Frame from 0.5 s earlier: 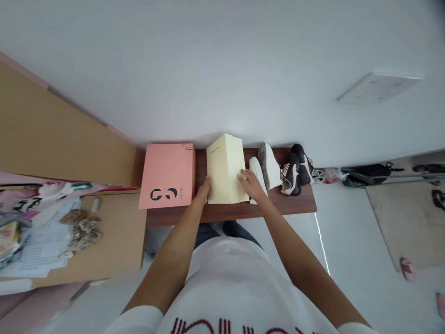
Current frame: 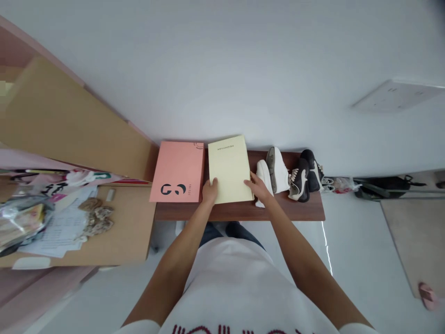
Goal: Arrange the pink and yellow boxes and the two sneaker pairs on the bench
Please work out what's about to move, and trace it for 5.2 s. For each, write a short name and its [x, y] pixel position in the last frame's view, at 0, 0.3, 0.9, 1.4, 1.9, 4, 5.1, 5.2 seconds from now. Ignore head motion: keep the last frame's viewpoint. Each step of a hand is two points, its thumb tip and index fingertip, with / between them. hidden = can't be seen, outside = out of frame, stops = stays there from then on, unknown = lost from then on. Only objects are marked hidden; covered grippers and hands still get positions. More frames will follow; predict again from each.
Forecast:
white sneaker: [264, 178] [264, 178] [264, 178] [264, 178] [264, 178] [264, 175] [253, 169] [253, 170]
left hand: [215, 179]/[216, 182] [214, 180]/[213, 180] [214, 181]/[212, 180] [213, 180]/[209, 179] [219, 180]/[209, 172] [269, 194]/[267, 190] [259, 190]/[259, 188] [258, 191]/[259, 189]
right hand: [244, 182]/[245, 172] [242, 186]/[240, 178] [241, 189]/[237, 180] [240, 188]/[236, 180] [243, 184]/[244, 177] [281, 191]/[283, 184] [272, 190]/[273, 188] [272, 190]/[273, 188]

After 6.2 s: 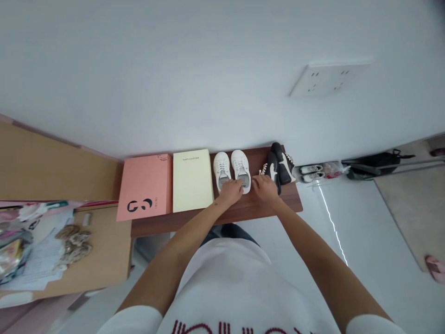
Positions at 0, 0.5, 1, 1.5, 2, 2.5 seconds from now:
black sneaker with white stripe: [271, 171] [271, 173] [270, 170] [265, 164] stops
left hand: [241, 190]/[241, 187] [267, 198]/[265, 191] [272, 193]/[269, 192] [270, 186]/[270, 184] [272, 183]/[270, 182] [260, 181]/[262, 177]
right hand: [254, 183]/[253, 181] [291, 185]/[293, 175] [288, 182]/[288, 174] [287, 184]/[285, 179] [288, 181]/[284, 179] [279, 177]/[277, 174]

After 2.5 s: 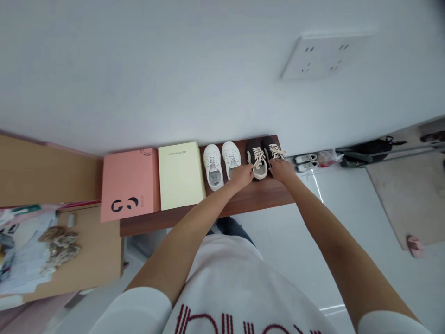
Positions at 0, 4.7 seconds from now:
black sneaker with white stripe: [257, 159] [263, 170]
left hand: [251, 175]/[254, 170] [257, 189]/[256, 178]
right hand: [271, 169]/[269, 166] [288, 170]/[291, 171]

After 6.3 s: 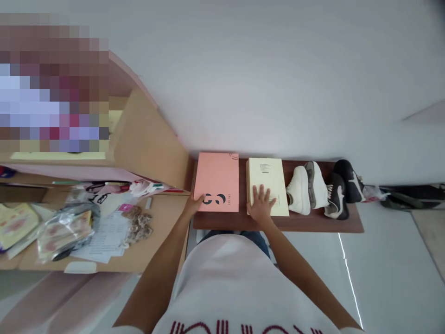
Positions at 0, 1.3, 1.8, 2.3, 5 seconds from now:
left hand: [205, 195]/[201, 190] [218, 210]/[214, 198] unknown
right hand: [250, 203]/[255, 186] [235, 192]/[243, 184] [238, 192]/[240, 186] [240, 213]/[244, 206] [231, 189]/[237, 190]

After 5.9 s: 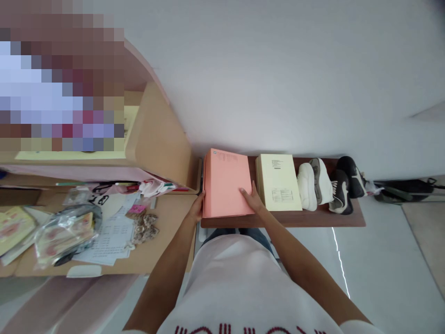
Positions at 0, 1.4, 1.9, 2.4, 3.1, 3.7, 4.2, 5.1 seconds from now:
left hand: [205, 191]/[215, 194] [222, 192]/[219, 187] unknown

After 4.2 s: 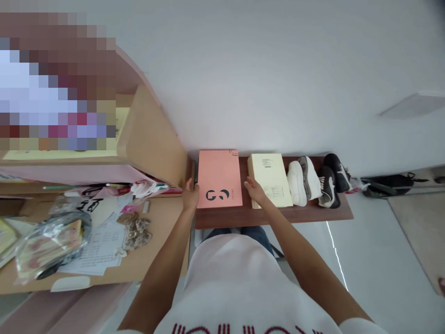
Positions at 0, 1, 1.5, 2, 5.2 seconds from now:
left hand: [198, 185]/[194, 179] [257, 185]/[248, 184] unknown
right hand: [247, 182]/[248, 177] [283, 188]/[282, 183] [278, 184]/[277, 185] [281, 185]/[277, 182] [289, 190]/[282, 183]

